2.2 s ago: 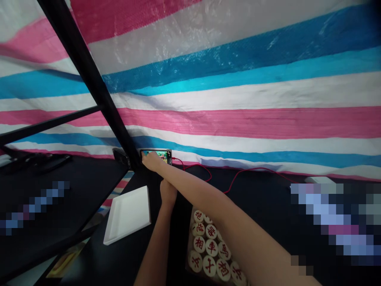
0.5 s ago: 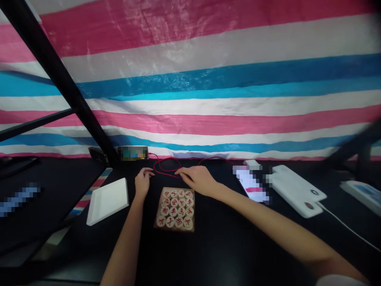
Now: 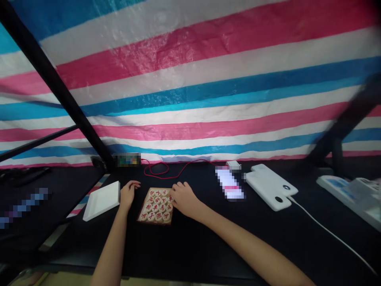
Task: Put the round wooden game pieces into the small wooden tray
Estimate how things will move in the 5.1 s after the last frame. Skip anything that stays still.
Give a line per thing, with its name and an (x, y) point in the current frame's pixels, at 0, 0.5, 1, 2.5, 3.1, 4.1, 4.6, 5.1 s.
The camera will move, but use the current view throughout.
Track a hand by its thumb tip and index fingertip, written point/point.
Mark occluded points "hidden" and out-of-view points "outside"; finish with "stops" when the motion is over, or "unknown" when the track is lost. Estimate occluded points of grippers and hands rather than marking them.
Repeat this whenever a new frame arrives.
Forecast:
round wooden piece with red character: (170, 193) (169, 193) (185, 188) stops
round wooden piece with red character: (170, 200) (170, 200) (170, 200) (190, 188) stops
round wooden piece with red character: (169, 208) (169, 208) (169, 208) (169, 208) (169, 208) (195, 189) stops
left hand: (134, 185)/(140, 183) (137, 179)/(142, 177) (138, 175)/(140, 170) (140, 175)/(144, 172) (140, 175)/(143, 171) (130, 161)/(125, 162) (131, 163)/(126, 162) (138, 167)/(132, 166)
right hand: (172, 201)/(172, 196) (170, 198)/(169, 197) (185, 189)/(183, 185) (182, 192)/(181, 184) (170, 214)/(168, 206) (197, 191)/(198, 188) (196, 193)/(195, 185) (196, 192)/(197, 182)

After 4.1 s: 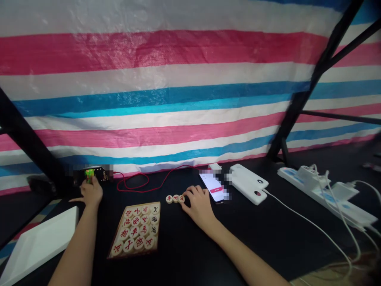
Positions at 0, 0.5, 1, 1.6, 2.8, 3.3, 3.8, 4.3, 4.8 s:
round wooden piece with red character: (149, 242) (149, 242) (149, 242) (149, 242) (146, 244) (164, 210) (180, 199) (171, 199) (172, 198)
left hand: (95, 177)/(88, 178) (96, 179)/(88, 179) (107, 184)/(98, 183) (115, 189)/(110, 186) (116, 191)/(107, 186) (106, 188)/(97, 183) (107, 182)/(93, 175) (105, 181)/(91, 176) (104, 181)/(87, 176)
right hand: (183, 200)/(184, 197) (183, 203)/(181, 194) (183, 202)/(182, 190) (150, 240)/(145, 234) (148, 250)/(144, 241) (165, 214)/(161, 200) (177, 197)/(173, 188) (173, 200)/(169, 191) (173, 199)/(170, 189)

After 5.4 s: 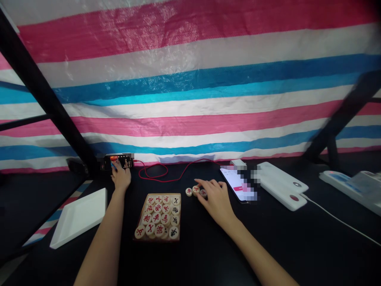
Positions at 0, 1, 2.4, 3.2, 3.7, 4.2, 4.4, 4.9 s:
round wooden piece with red character: (203, 193) (208, 190) hidden (217, 201) stops
round wooden piece with red character: (166, 218) (166, 218) (166, 218) (166, 218) (167, 221) (171, 216) (202, 186) (216, 192)
left hand: (128, 168)/(114, 161) (126, 171)/(119, 164) (136, 176)/(139, 173) (132, 177)/(135, 178) (137, 177)/(139, 179) (140, 179)/(141, 182) (140, 177)/(138, 187) (143, 180)/(141, 189)
right hand: (198, 190)/(195, 181) (207, 189)/(204, 184) (203, 194)/(203, 190) (174, 228)/(169, 221) (168, 229)/(162, 220) (169, 222)/(170, 212) (201, 189)/(201, 185) (218, 195)/(214, 191)

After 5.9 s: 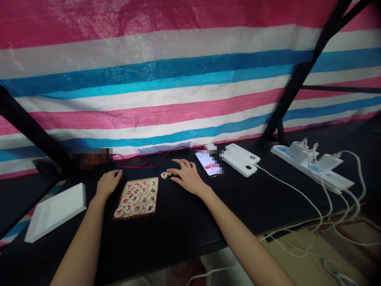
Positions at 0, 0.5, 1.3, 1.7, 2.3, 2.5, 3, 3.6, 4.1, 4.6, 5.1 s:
round wooden piece with red character: (145, 190) (145, 190) (145, 190) (145, 190) (145, 190) (145, 190) (143, 192) (168, 169) (177, 176) stops
right hand: (173, 178)/(169, 170) (177, 170)/(175, 169) (187, 178)/(188, 166) (188, 176)/(189, 172) (185, 179)/(185, 171) (183, 179)/(184, 170) (145, 195)/(142, 190) (167, 174)/(168, 169) (177, 177)/(176, 172) (170, 180)/(169, 174) (145, 189)/(143, 183)

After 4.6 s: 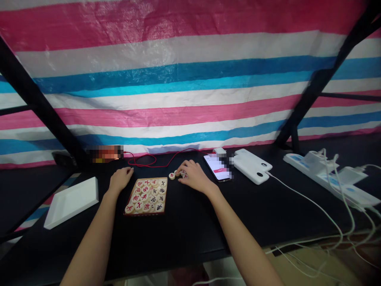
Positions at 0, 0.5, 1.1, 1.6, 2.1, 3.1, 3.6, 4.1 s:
round wooden piece with red character: (154, 182) (155, 183) (162, 181) (180, 175) stops
round wooden piece with red character: (147, 183) (147, 183) (147, 183) (147, 183) (147, 183) (151, 184) (176, 166) (173, 177)
right hand: (179, 181)/(178, 175) (155, 188)/(153, 182) (160, 184)/(162, 178) (180, 178)/(179, 173) (181, 178)/(178, 173) (152, 188)/(151, 182) (175, 167)/(175, 164) (173, 180)/(172, 177)

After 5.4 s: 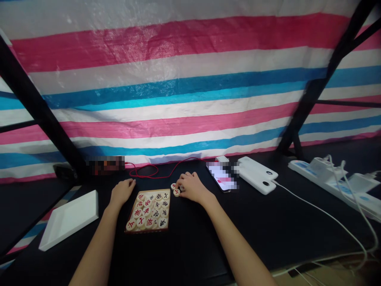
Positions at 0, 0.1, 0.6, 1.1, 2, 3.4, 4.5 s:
round wooden piece with red character: (148, 203) (148, 203) (148, 203) (148, 203) (149, 205) (179, 197) (179, 197)
round wooden piece with red character: (146, 211) (146, 211) (146, 211) (146, 211) (146, 211) (147, 212) (186, 192)
right hand: (179, 194)/(178, 188) (178, 195)/(177, 188) (173, 193)/(172, 189) (154, 208)/(149, 198) (150, 210)/(149, 203) (150, 216)/(143, 216) (187, 196)/(184, 191)

